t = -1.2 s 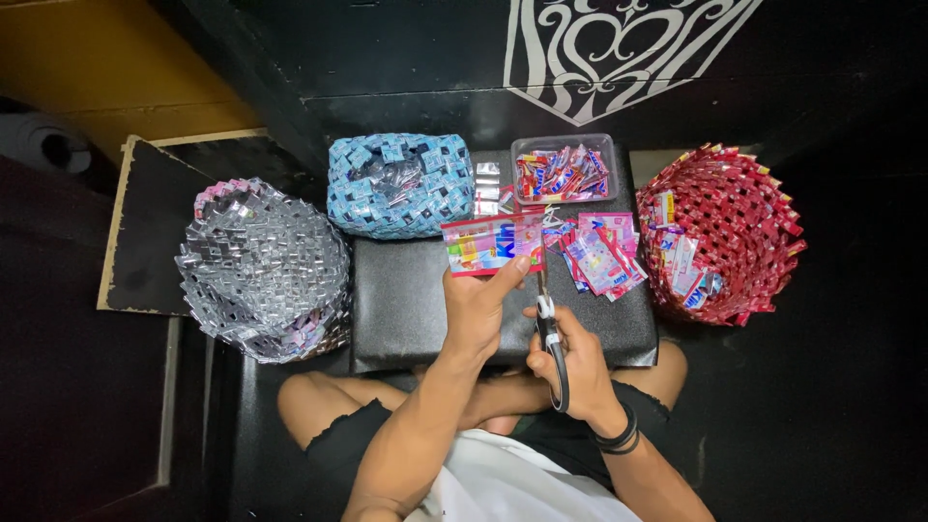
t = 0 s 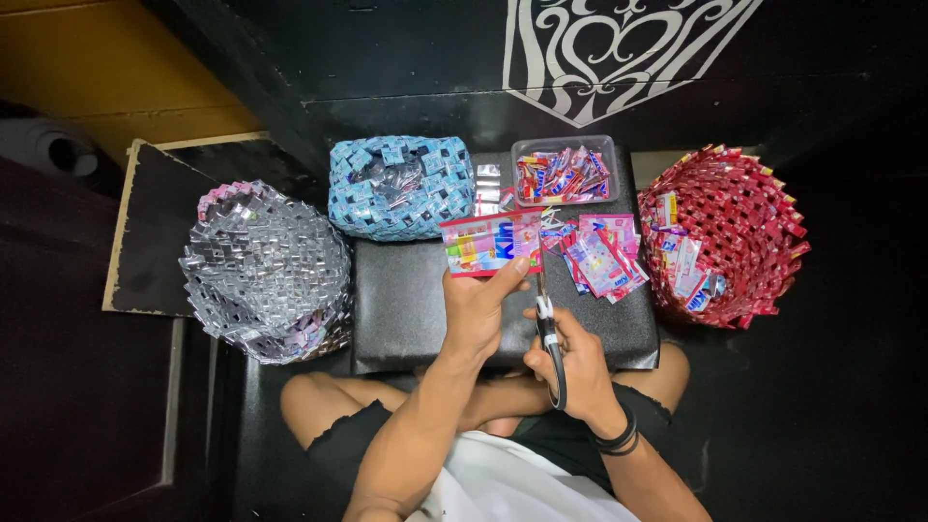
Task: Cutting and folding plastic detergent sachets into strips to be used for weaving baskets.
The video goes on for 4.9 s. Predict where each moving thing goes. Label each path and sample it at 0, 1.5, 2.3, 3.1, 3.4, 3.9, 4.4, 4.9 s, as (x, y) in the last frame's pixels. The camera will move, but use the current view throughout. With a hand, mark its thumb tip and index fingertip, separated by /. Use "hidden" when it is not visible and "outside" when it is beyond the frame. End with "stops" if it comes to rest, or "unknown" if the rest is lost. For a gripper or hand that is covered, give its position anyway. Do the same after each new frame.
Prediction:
pink Klin detergent sachet: (492, 245) (506, 251) (512, 256) (511, 256) (486, 249) (472, 260) (496, 256) (519, 237)
black-handled scissors: (548, 326) (557, 326) (563, 321) (559, 309) (548, 314) (512, 314) (524, 311) (524, 311)
left hand: (530, 260)/(506, 250) (545, 274)/(521, 264) (550, 279)/(528, 266) (544, 276)/(522, 269) (517, 261)/(507, 259) (501, 267)/(493, 268) (509, 282)/(499, 291) (486, 255)/(486, 256)
right hand: (522, 353)/(527, 316) (526, 345)/(535, 308) (531, 340)/(538, 306) (533, 331)/(544, 303) (536, 332)/(556, 305) (523, 328)/(517, 299) (553, 257)/(540, 242) (554, 257)/(554, 254)

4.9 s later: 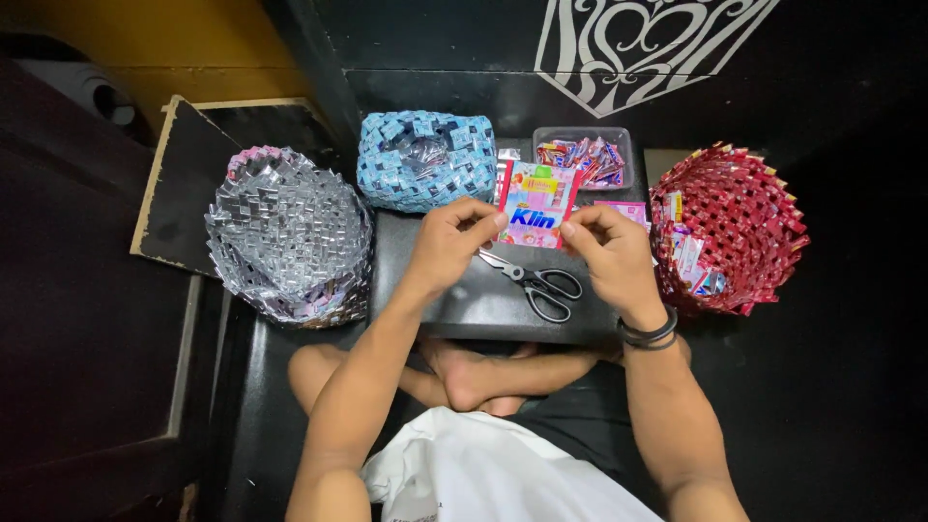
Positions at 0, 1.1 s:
pink Klin detergent sachet: (535, 206) (551, 220)
left hand: (503, 219)/(503, 221) (511, 235)/(529, 224)
right hand: (566, 227)/(566, 225) (605, 229)/(616, 217)

